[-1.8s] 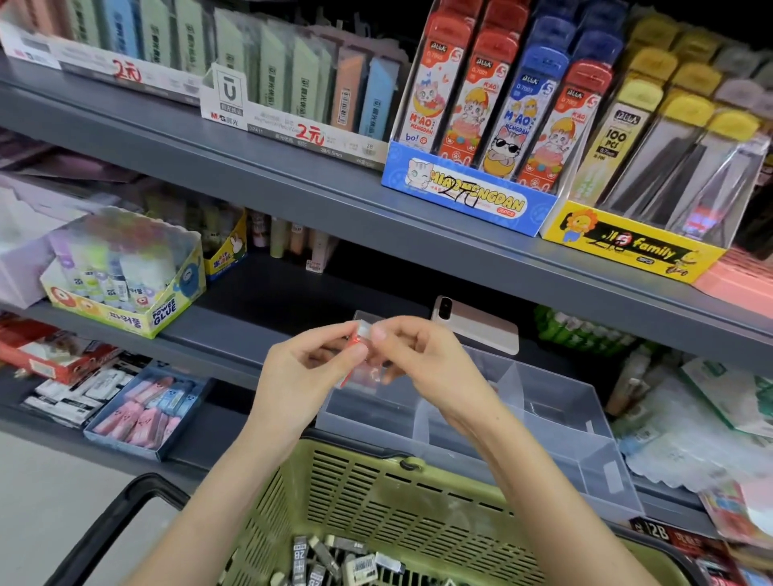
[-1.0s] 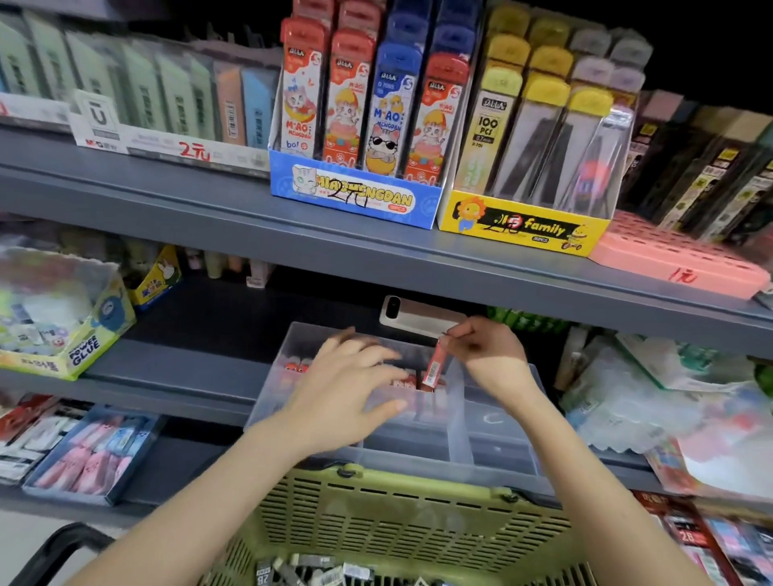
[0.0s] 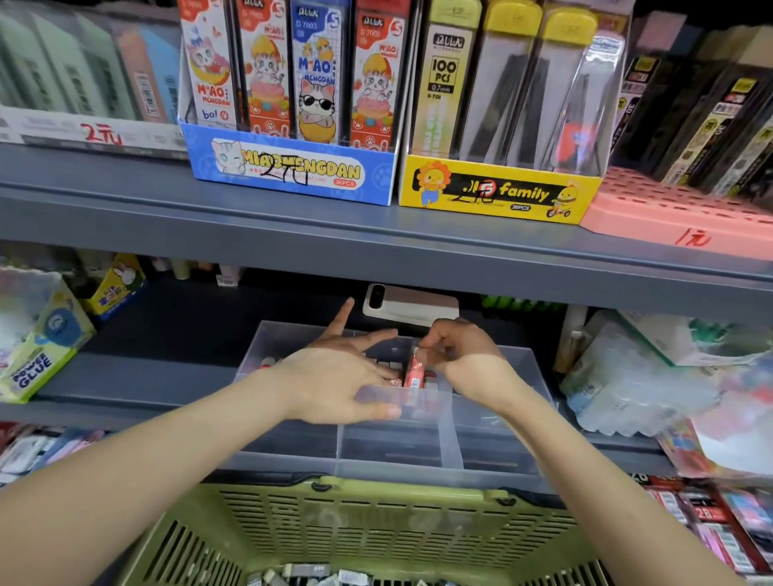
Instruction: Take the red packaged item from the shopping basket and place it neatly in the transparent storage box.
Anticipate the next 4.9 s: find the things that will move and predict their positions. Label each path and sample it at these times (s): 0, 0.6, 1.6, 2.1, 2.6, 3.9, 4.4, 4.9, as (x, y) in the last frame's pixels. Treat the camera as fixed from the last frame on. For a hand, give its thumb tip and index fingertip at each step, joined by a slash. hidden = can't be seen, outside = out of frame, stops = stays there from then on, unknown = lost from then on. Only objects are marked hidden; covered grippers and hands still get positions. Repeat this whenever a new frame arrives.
left hand: (398, 401)/(414, 381) (398, 399)/(410, 377) (302, 448)/(304, 438) outside/(251, 570) (253, 583)/(270, 566) (278, 574)/(285, 559) outside outside
right hand: (416, 353)/(421, 354) (397, 356)/(401, 358) (400, 484)/(403, 480) outside outside outside outside outside

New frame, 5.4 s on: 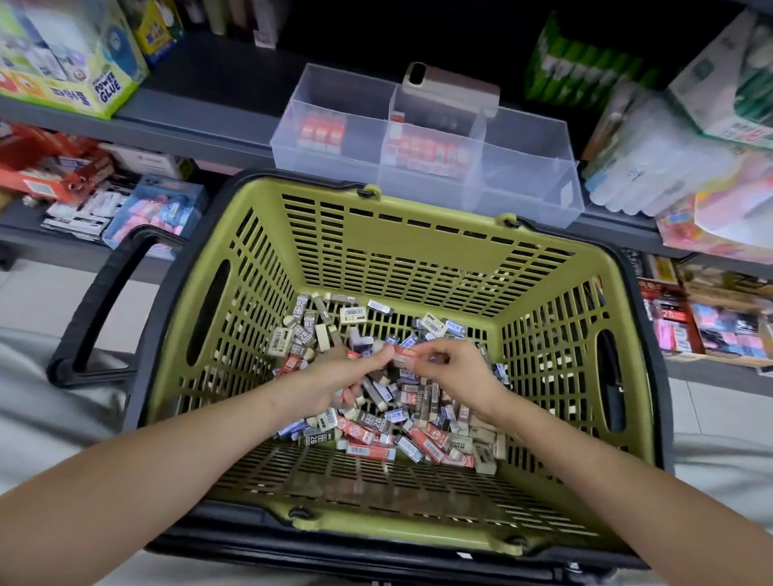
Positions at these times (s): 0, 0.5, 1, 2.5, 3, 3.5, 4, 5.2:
bunch of red packaged erasers: (353, 377) (373, 377) (371, 377) (367, 333) (365, 309) (330, 223) (241, 106) (240, 104)
black packaged eraser: hidden hidden hidden hidden hidden (395, 204) (331, 124) hidden
left hand: (398, 350)/(374, 363) (400, 363)/(392, 361) (418, 358)/(401, 359) (396, 312)/(387, 308) (409, 301)/(400, 290) (367, 204)/(362, 193) (248, 59)/(257, 77) (285, 87)/(270, 69)
right hand: (403, 361)/(402, 356) (414, 447)/(430, 423) (420, 386)/(422, 377) (404, 397)/(408, 364) (402, 301)/(403, 307) (362, 171)/(357, 181) (311, 126)/(318, 134) (263, 56)/(266, 67)

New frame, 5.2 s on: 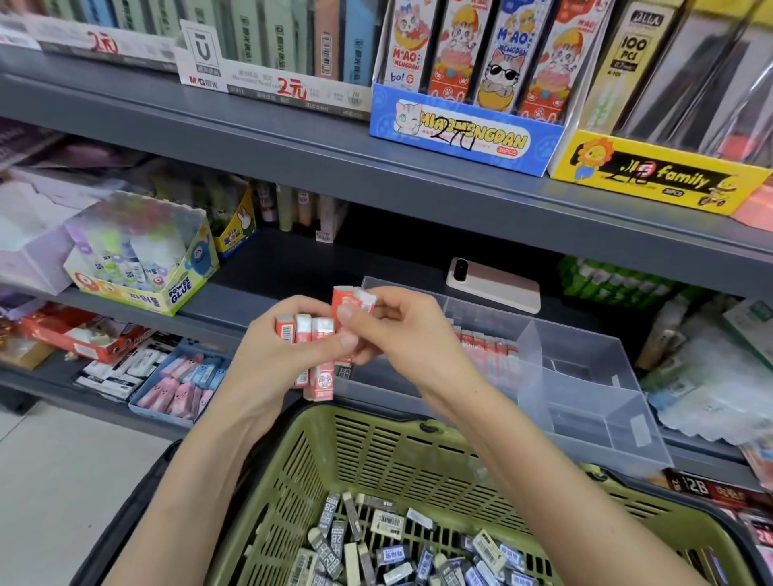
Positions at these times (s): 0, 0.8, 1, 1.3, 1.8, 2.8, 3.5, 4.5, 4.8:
bunch of red packaged erasers: (310, 354) (377, 337) (378, 339) (378, 341) (374, 344) (304, 332) (345, 346) (393, 349) (382, 347)
red packaged eraser: (360, 302) (485, 323) (465, 332) (458, 334) hidden hidden hidden hidden hidden
red packaged eraser: (343, 309) (400, 301) (402, 303) (403, 306) (423, 305) (403, 338) stops
red packaged eraser: hidden hidden hidden hidden hidden hidden hidden (418, 352) (510, 318)
left hand: (357, 340)/(343, 318) (406, 301)/(399, 305) (407, 306)/(400, 307) (409, 309)/(401, 306) (414, 310)/(406, 313) (314, 287)/(314, 289) (357, 296)/(365, 295) (412, 312)/(416, 308) (395, 298)/(399, 299)
right hand: (338, 308)/(338, 311) (479, 316)/(504, 342) (462, 320)/(479, 335) (465, 341)/(458, 334) (426, 292)/(424, 293) (413, 299)/(412, 324) (411, 312)/(408, 322) (394, 366)/(402, 361) (510, 311)/(521, 353)

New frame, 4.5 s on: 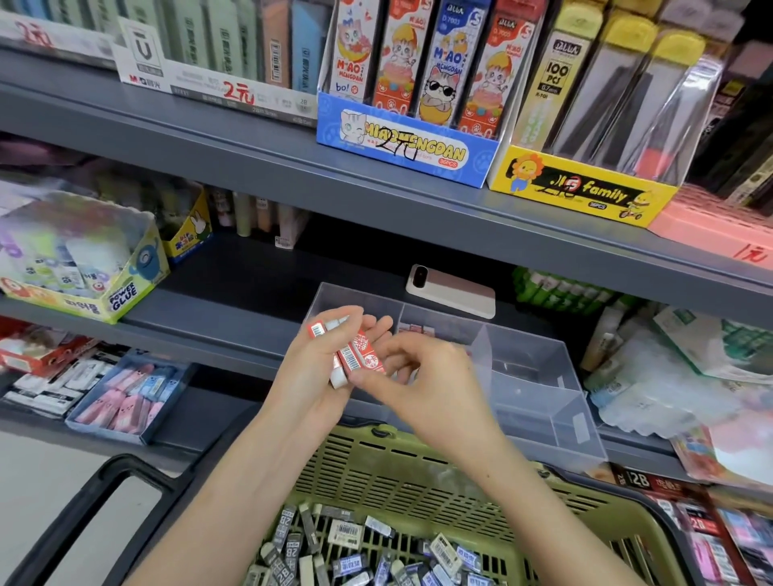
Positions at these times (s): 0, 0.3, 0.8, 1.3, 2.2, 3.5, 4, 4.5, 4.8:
bunch of red packaged erasers: (344, 354) (334, 353) (353, 353) (341, 351) (275, 356) hidden hidden hidden hidden
red packaged eraser: (367, 356) (459, 323) (439, 342) hidden hidden hidden hidden hidden hidden
red packaged eraser: hidden (344, 355) (367, 352) (358, 352) (382, 333) hidden hidden hidden hidden
red packaged eraser: hidden hidden hidden hidden (290, 361) (375, 314) (378, 334) (374, 343) (382, 341)
red packaged eraser: hidden hidden hidden hidden hidden (267, 333) (246, 340) (247, 343) (250, 346)
left hand: (362, 317)/(368, 313) (347, 304)/(352, 305) (360, 303)/(370, 315) (357, 302)/(368, 316) (278, 313)/(299, 304) (281, 289)/(309, 267) (260, 297)/(287, 285) (266, 299)/(288, 289) (254, 281)/(290, 291)
right hand: (341, 371)/(351, 366) (459, 316)/(470, 357) (437, 321)/(454, 352) (342, 361)/(344, 337) (380, 319)/(380, 313) (357, 327)/(364, 306) (373, 310)/(369, 315) (373, 309)/(376, 315) (369, 304)/(366, 304)

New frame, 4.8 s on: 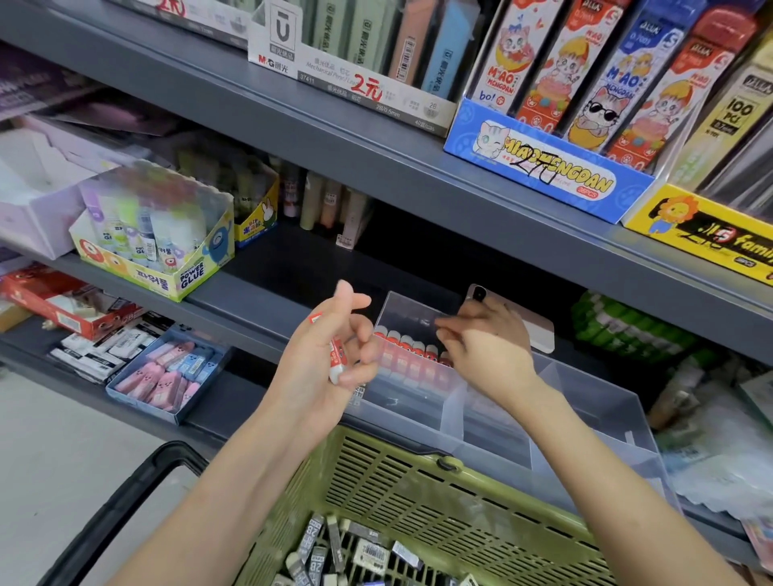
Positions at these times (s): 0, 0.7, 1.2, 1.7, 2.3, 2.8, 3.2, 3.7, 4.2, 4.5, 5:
red packaged eraser: (332, 353) (412, 344) (397, 330) (380, 334) stops
bunch of red packaged erasers: hidden hidden hidden hidden hidden hidden outside outside (326, 567) outside outside
left hand: (347, 285)/(373, 299) (379, 320)/(386, 298) (373, 350)/(383, 330) (370, 359)/(382, 323) (347, 411)/(360, 375) (315, 487)/(315, 429) (300, 503)/(321, 476) (369, 542)/(362, 514) (353, 536)/(349, 510) (388, 559)/(363, 559) (353, 561)/(352, 554)
right hand: (438, 322)/(431, 321) (413, 362)/(404, 330) (397, 332)/(403, 332) (385, 336)/(400, 338) (383, 532)/(387, 524) outside outside outside outside outside outside

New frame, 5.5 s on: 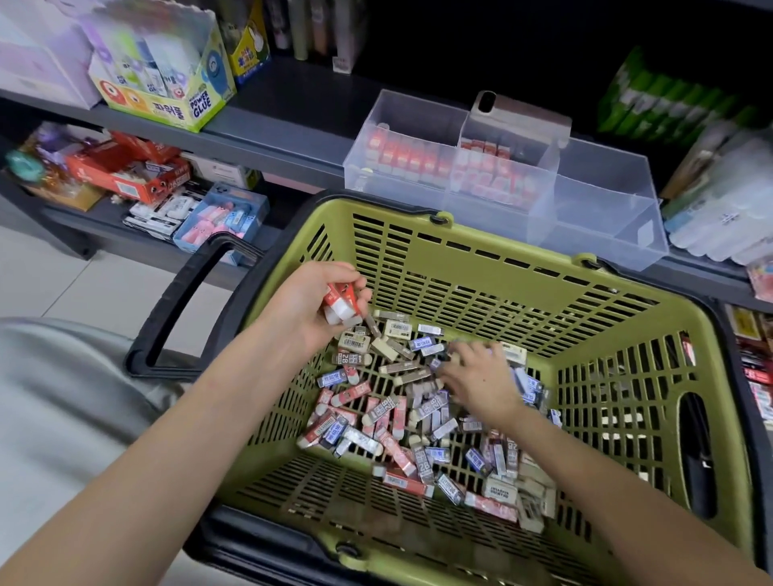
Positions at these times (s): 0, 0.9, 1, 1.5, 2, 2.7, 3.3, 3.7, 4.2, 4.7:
bunch of red packaged erasers: (342, 302) (353, 315) (354, 315) (356, 321) (381, 337) (370, 304) (370, 295) (365, 296) (392, 294) (342, 167)
red packaged eraser: hidden hidden hidden hidden hidden hidden (395, 414) (400, 407) (465, 325) (474, 178)
left hand: (361, 282)/(361, 271) (388, 299)/(382, 292) (389, 300)/(382, 292) (392, 306)/(386, 298) (418, 273)/(407, 306) (413, 286)/(398, 281) (409, 273)/(392, 265) (405, 276)/(390, 269) (444, 291)/(419, 272) (371, 132)/(355, 128)
right hand: (439, 384)/(438, 376) (404, 480)/(425, 470) (398, 479)/(416, 467) (394, 484)/(426, 477) (418, 318)/(405, 347) (392, 427)/(405, 434) (384, 417)/(397, 432) (388, 415)/(400, 427) (428, 311)/(423, 323) (472, 142)/(464, 157)

